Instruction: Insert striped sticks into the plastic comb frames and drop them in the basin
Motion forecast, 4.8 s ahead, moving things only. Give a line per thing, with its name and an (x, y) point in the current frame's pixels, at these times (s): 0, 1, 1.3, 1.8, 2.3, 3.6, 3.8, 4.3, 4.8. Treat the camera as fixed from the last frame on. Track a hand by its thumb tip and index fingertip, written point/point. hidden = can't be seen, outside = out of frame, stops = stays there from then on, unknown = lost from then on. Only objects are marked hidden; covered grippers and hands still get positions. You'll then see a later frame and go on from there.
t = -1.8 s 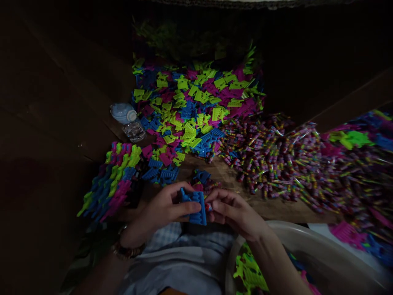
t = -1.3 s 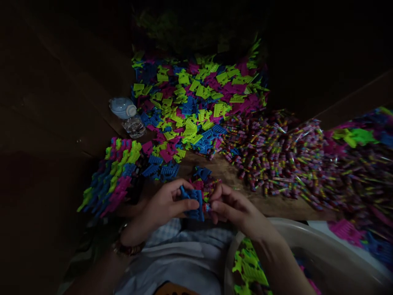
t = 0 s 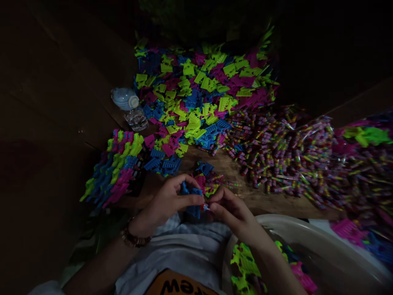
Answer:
blue plastic comb frame: (193, 201) (185, 212) (184, 206) (184, 203) (184, 200) (192, 199) (194, 204) (192, 198) (193, 197)
striped stick: (206, 206) (202, 219) (196, 212) (198, 210) (200, 205) (203, 203) (209, 210) (203, 204) (206, 203)
left hand: (206, 199)/(199, 190) (204, 205)/(194, 200) (197, 199)/(189, 195) (200, 198)/(193, 194) (199, 192)/(191, 188) (200, 192)/(200, 190) (202, 195)/(200, 192) (199, 191)/(199, 189) (201, 193)/(202, 185)
right hand: (211, 204)/(213, 206) (208, 211)/(211, 215) (201, 211)/(203, 218) (206, 209)/(208, 215) (206, 200)/(209, 204) (206, 205)/(206, 205) (212, 210)/(210, 206) (207, 203)/(206, 204) (208, 204)/(206, 204)

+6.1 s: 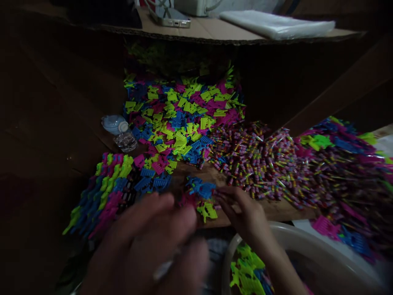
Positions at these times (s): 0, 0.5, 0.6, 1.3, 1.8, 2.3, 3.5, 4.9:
blue plastic comb frame: (203, 188) (190, 181) stops
blue plastic comb frame: hidden hidden hidden (172, 187) (184, 205) (185, 197) (183, 205) (186, 219)
striped stick: hidden hidden hidden (197, 193) (202, 199) (207, 198) (199, 209) (206, 222)
right hand: (217, 200)/(214, 195) (211, 176)/(206, 174) (209, 168)/(202, 166) (197, 192)/(191, 190) (203, 203)/(200, 197) (210, 201)/(205, 196) (198, 208)/(196, 209) (209, 227)/(205, 220)

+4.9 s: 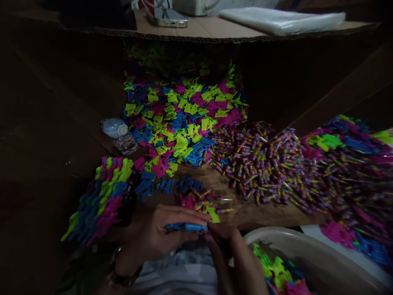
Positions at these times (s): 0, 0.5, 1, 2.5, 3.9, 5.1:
blue plastic comb frame: (186, 227) (187, 215) (189, 222) (189, 237) (188, 252) (204, 210)
striped stick: (208, 230) (209, 226) (211, 228) (211, 244) (211, 256) (225, 219)
left hand: (201, 235)/(210, 224) (199, 223)/(201, 208) (201, 233)/(205, 221) (204, 251)/(212, 237) (196, 263)/(216, 249) (206, 214)/(203, 199)
right hand: (210, 235)/(206, 228) (206, 229)/(207, 229) (209, 233)/(206, 233) (216, 252)/(211, 244) (212, 263)/(208, 260) (225, 221)/(224, 214)

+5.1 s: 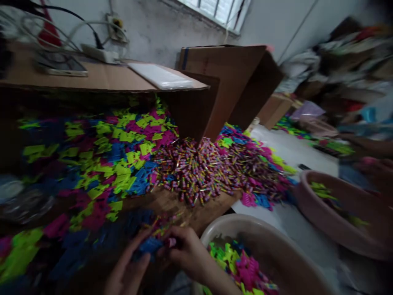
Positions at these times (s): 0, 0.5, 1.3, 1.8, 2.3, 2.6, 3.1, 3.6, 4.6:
blue plastic comb frame: hidden hidden (121, 241) (135, 252) (143, 270) (143, 271) (144, 237) (146, 217) (146, 217)
striped stick: hidden hidden hidden (146, 255) (148, 269) (149, 272) hidden hidden hidden
blue plastic comb frame: hidden hidden hidden hidden hidden hidden hidden (103, 263) (118, 264)
striped stick: hidden hidden hidden hidden hidden (163, 271) (158, 249) (153, 250) (140, 254)
right hand: (170, 245)/(168, 238) (266, 190)/(267, 187) (201, 186)/(200, 183) (143, 266)/(140, 258) (145, 279)/(151, 268) (154, 278)/(149, 277) (156, 246)/(146, 246) (144, 245)/(136, 238) (141, 258)/(139, 256)

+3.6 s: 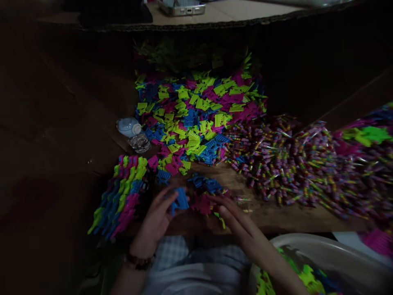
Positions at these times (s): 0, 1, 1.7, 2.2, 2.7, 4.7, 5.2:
blue plastic comb frame: (179, 201) (199, 210) (194, 217) (195, 218) (203, 225) hidden (199, 220)
striped stick: (223, 217) (216, 214) (211, 221) (220, 222) (218, 226) hidden hidden
left hand: (177, 193)/(177, 186) (205, 213)/(205, 201) (201, 222)/(203, 212) (201, 220)/(201, 208) (209, 231)/(213, 217) unknown
right hand: (219, 209)/(209, 199) (219, 218)/(214, 214) (214, 218)/(215, 229) (216, 216)/(218, 227) (226, 233)/(221, 227) (316, 204)/(302, 196) (261, 195)/(261, 197)

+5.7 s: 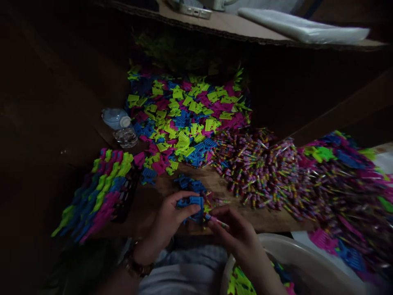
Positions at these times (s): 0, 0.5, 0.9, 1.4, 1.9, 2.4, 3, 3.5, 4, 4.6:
blue plastic comb frame: (192, 206) (189, 210) (193, 196) (183, 184) stops
striped stick: (216, 220) (207, 212) (205, 200) hidden hidden hidden hidden hidden hidden hidden
blue plastic comb frame: (149, 175) (149, 175) (149, 175) (150, 180) (183, 194) (187, 214) (189, 216) (193, 225) stops
striped stick: hidden hidden hidden hidden (218, 194) (205, 214) (203, 220) (207, 226) stops
left hand: (200, 206)/(198, 196) (198, 215)/(200, 205) (174, 191)/(175, 181) (156, 178)/(154, 171) (188, 195)/(182, 183) (195, 213)/(192, 198) (195, 217)/(190, 205) (201, 223)/(202, 210) (205, 217)/(203, 211) (206, 216)/(202, 214)
right hand: (208, 220)/(210, 217) (207, 218)/(207, 219) (200, 197)/(203, 206) (216, 170)/(218, 168) (217, 188)/(214, 185) (207, 212)/(205, 210) (205, 218)/(206, 221) (214, 224)/(213, 224) (214, 221)/(213, 222) (212, 229)/(211, 230)

